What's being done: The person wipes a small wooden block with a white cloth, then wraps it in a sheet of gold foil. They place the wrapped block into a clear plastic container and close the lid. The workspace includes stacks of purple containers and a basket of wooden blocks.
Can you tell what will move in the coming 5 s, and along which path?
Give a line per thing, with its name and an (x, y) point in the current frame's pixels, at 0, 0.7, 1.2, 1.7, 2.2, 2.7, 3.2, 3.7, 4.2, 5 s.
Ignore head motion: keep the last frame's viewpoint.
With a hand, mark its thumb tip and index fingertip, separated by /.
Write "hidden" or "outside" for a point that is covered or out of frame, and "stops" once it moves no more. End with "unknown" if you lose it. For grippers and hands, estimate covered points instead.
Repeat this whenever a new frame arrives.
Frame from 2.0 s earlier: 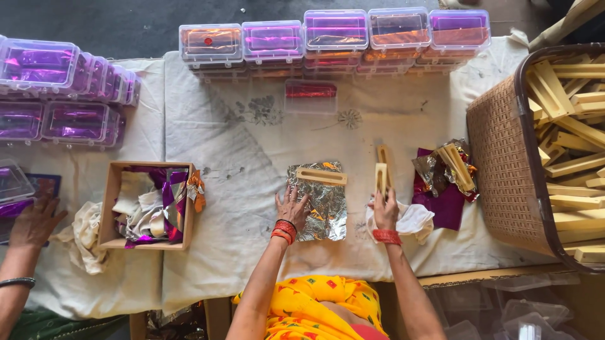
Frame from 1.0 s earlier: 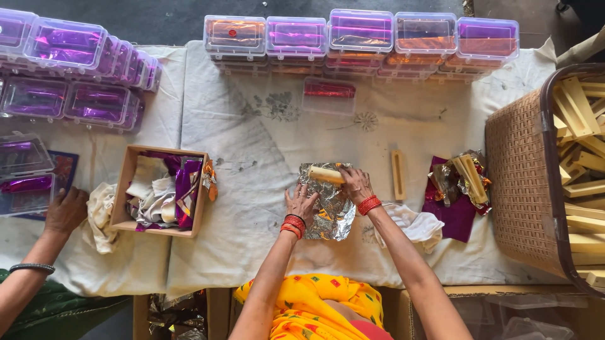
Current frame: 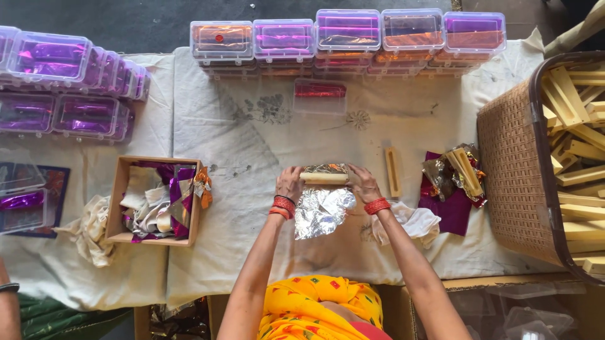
left hand: (302, 180)/(303, 169) (294, 181)/(300, 171) (294, 181)/(300, 172) (290, 175)/(295, 165) (296, 169)/(296, 167) (305, 182)/(300, 171) (302, 184)/(306, 178) (309, 191)/(307, 183) (312, 184)/(307, 180) (314, 190)/(310, 184)
right hand: (347, 183)/(347, 163) (347, 183)/(337, 171) (343, 185)/(336, 171) (343, 185)/(335, 170) (338, 187)/(332, 171) (340, 182)/(332, 170) (340, 185)/(334, 172) (336, 186)/(332, 176) (336, 186)/(333, 181) (342, 202)/(333, 188)

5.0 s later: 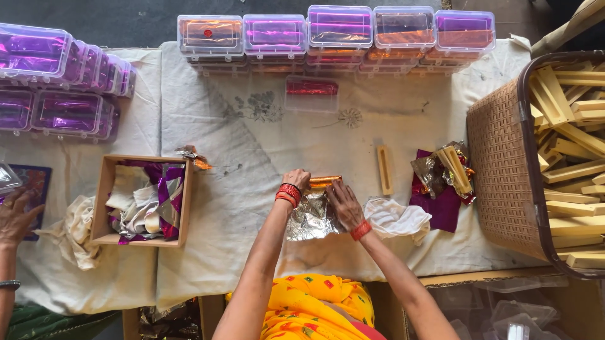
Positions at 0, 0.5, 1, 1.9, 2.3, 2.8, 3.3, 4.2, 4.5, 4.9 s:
gold and silver foil sheet: (315, 205) (317, 204) (318, 191) (315, 195) (317, 201) (315, 200) (317, 198) (316, 202) (316, 186) (313, 174)
left hand: (309, 187)/(305, 181) (309, 185)/(306, 180) (307, 180)/(309, 176) (303, 181)/(303, 177) (304, 190)/(305, 176) (305, 182)/(307, 174) (307, 196)/(305, 184) (305, 199)/(304, 190) (304, 192)/(303, 178) (301, 176)/(302, 166)
right hand: (338, 199)/(328, 185) (327, 176)/(322, 166) (329, 183)/(324, 175) (331, 183)/(323, 173) (331, 190)/(334, 167) (329, 185)/(322, 181) (328, 191)/(324, 183) (330, 196)/(328, 193) (330, 177)/(329, 176) (328, 170)/(326, 168)

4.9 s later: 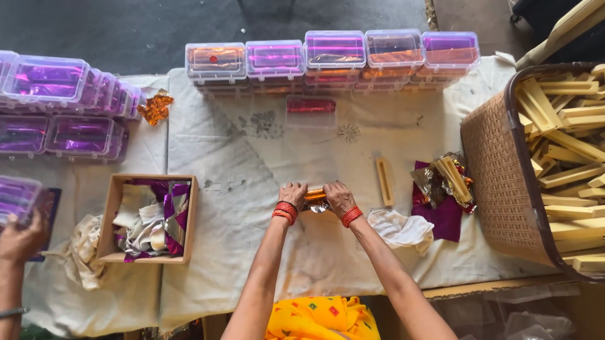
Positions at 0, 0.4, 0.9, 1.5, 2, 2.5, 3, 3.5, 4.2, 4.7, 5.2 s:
gold and silver foil sheet: (316, 197) (318, 201) (315, 203) (315, 204) (317, 203) (317, 205) (319, 212) (316, 215) (319, 211) (323, 208) (325, 211)
clear plastic container with hinged lid: (311, 112) (311, 112) (311, 112) (311, 112) (311, 112) (311, 112) (311, 112) (311, 108) (327, 169) (335, 181) (335, 181)
left hand: (304, 200)/(304, 190) (302, 203)/(307, 189) (305, 211)/(306, 190) (304, 209)/(306, 192) (304, 208)/(308, 192) (308, 212)/(304, 202) (308, 218)/(306, 208) (303, 222)/(302, 212) (307, 219)/(305, 207) (310, 217)/(309, 205) (312, 218)/(308, 207)
right hand: (329, 192)/(328, 190) (329, 190)/(326, 188) (328, 206)/(325, 197) (329, 201)/(327, 198) (330, 199)/(326, 199) (331, 206)/(330, 201) (330, 173)/(331, 167) (321, 128)/(319, 124) (343, 181)/(342, 181) (350, 188)/(345, 185) (351, 186)/(352, 188)

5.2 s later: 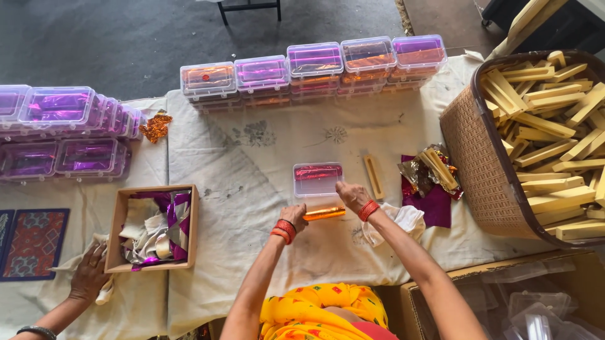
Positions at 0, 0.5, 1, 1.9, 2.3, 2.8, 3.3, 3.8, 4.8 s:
gold and silver foil sheet: (318, 214) (313, 215) (316, 228) (317, 177) (316, 176) stops
clear plastic container with hinged lid: (319, 179) (316, 179) (316, 176) (313, 160) (311, 161) (312, 159) (312, 163) (314, 169) (314, 171)
left hand: (305, 222)/(301, 211) (305, 226)/(300, 220) (307, 237)/(304, 232) (306, 190)/(302, 181) (307, 189)/(304, 180) (308, 182)/(307, 176) (303, 177)/(304, 173) (305, 180)/(305, 180) (304, 178)/(305, 174)
right hand: (340, 187)/(341, 189) (336, 197)/(333, 192) (338, 194)/(335, 190) (336, 153)/(336, 150) (335, 153)/(335, 150) (334, 160)/(335, 155) (334, 167)/(333, 162) (332, 186)/(335, 171) (319, 180)/(319, 167)

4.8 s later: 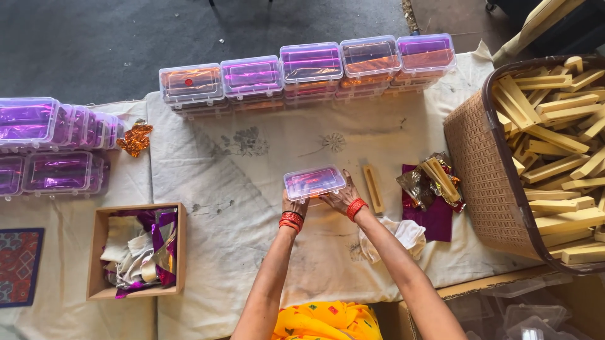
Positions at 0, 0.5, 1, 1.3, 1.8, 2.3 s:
left hand: (303, 193)/(305, 189) (300, 193)/(302, 185) (301, 190)/(302, 189) (301, 198)/(303, 193) (284, 210)/(269, 192) (297, 215)/(302, 188)
right hand: (319, 196)/(319, 180) (321, 199)/(318, 183) (330, 194)/(333, 181) (332, 205)/(332, 188) (343, 207)/(337, 190) (362, 166)/(373, 142)

